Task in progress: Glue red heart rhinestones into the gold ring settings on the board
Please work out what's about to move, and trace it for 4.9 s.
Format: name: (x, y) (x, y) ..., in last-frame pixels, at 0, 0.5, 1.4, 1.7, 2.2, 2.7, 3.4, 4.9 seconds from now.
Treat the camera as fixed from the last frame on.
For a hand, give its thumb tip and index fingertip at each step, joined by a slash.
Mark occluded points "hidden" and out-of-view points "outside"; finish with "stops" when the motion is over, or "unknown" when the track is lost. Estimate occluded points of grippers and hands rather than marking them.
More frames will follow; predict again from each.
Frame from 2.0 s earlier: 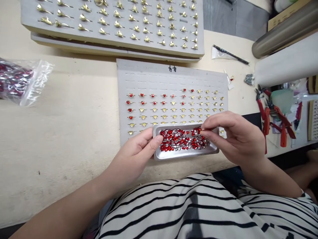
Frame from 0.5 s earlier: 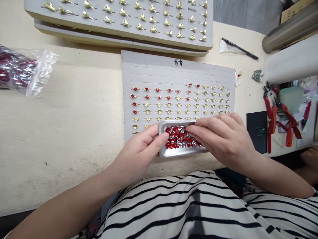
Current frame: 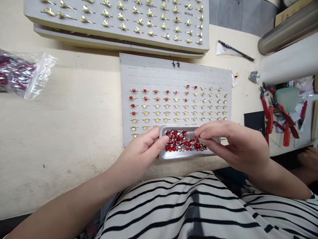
red heart rhinestone: hidden hidden hidden hidden hidden (195, 132) (176, 100) (176, 99)
right hand: (202, 142)/(199, 142) (198, 143)/(191, 142) (195, 145)/(197, 143) (193, 144)/(198, 142) (194, 142)/(197, 142) (197, 135)/(192, 133) (180, 100)/(174, 99) (181, 100)/(176, 98)

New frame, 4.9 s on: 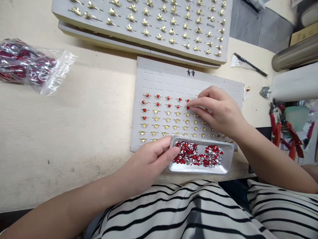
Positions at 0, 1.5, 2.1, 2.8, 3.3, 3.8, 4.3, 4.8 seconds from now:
red heart rhinestone: hidden hidden hidden (224, 151) (217, 149) (219, 152) (226, 122) (207, 105)
left hand: (181, 145)/(178, 159) (182, 145)/(183, 154) (179, 146)/(174, 155) (181, 146)/(184, 148) (182, 147)/(187, 146) (182, 146)/(186, 146) (182, 147)/(180, 155) (183, 146)/(176, 159)
right hand: (193, 109)/(187, 106) (204, 158)/(192, 153) (208, 156)/(206, 155) (221, 156)/(229, 153) (217, 152)/(215, 149) (210, 158)/(220, 157) (223, 125)/(225, 126) (207, 106)/(208, 106)

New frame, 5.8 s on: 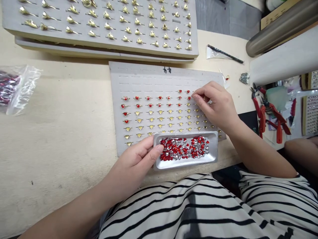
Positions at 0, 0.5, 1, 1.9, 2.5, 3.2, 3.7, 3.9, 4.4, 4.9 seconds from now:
left hand: (165, 142)/(165, 153) (164, 144)/(164, 155) (162, 143)/(163, 154) (163, 143)/(168, 147) (164, 143)/(167, 148) (166, 143)/(171, 144) stops
right hand: (195, 96)/(192, 100) (196, 97)/(193, 100) (199, 142)/(189, 139) (195, 142)/(190, 141) (205, 133)/(203, 125) (203, 133)/(198, 128) (201, 133)/(199, 127) (200, 132)/(199, 127) (203, 133)/(201, 131) (202, 128)/(200, 126)

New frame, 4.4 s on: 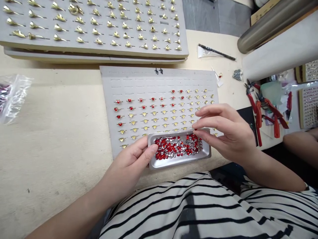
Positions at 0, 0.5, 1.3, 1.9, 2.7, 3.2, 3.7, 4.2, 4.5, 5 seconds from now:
red heart rhinestone: (195, 129) (194, 125) (189, 91) stops
left hand: (159, 144)/(166, 141) (159, 143)/(166, 143) (159, 142)/(164, 146) (159, 143)/(164, 147) (160, 141)/(163, 149) (159, 142)/(161, 152) (158, 143)/(166, 136) (158, 143)/(166, 135) (158, 143)/(166, 136) (158, 143)/(166, 140)
right hand: (196, 132)/(193, 130) (196, 127)/(192, 125) (191, 93)/(188, 91) (190, 94)/(186, 91) (195, 92)/(188, 91) (198, 92)/(192, 90) (195, 136)/(188, 134) (191, 139)/(185, 136) (189, 141)/(184, 139) (188, 142)/(184, 141)

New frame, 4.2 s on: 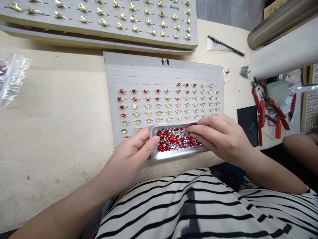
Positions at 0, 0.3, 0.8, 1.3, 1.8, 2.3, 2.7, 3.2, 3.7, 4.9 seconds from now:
red heart rhinestone: hidden hidden hidden (208, 114) (206, 112) (199, 91) (196, 91) stops
left hand: (162, 135)/(170, 129) (162, 136)/(170, 129) (163, 135)/(170, 133) (162, 136)/(170, 134) (163, 137)/(168, 136) (165, 136)/(171, 137) (164, 136)/(170, 137) (163, 136)/(164, 146) (161, 136)/(165, 143) (163, 134)/(168, 142)
right hand: (194, 134)/(189, 130) (193, 136)/(188, 134) (192, 137)/(187, 136) (210, 116)/(205, 112) (207, 115)/(205, 110) (201, 94)/(197, 91) (198, 93)/(194, 91) (199, 93)/(196, 89) (196, 93)/(195, 90) (199, 92)/(199, 90)

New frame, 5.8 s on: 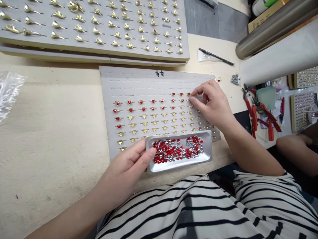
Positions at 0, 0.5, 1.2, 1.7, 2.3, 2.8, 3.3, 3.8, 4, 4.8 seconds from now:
red heart rhinestone: hidden hidden hidden (208, 108) (207, 98) (199, 93) stops
left hand: (160, 144)/(164, 150) (157, 144)/(164, 141) (156, 146)/(163, 138) (157, 146)/(163, 151) (156, 147)/(159, 148) (157, 146)/(160, 152) (157, 147)/(163, 147) (159, 147)/(163, 150) (159, 147)/(164, 145) (153, 144)/(161, 138)
right hand: (192, 99)/(192, 97) (201, 134)/(198, 132) (188, 139)/(188, 139) (208, 110)/(206, 108) (205, 102)/(202, 97) (202, 94)/(196, 93) (200, 94)/(194, 94) (202, 93)/(196, 92) (202, 92)/(197, 92) (199, 135)/(191, 136)

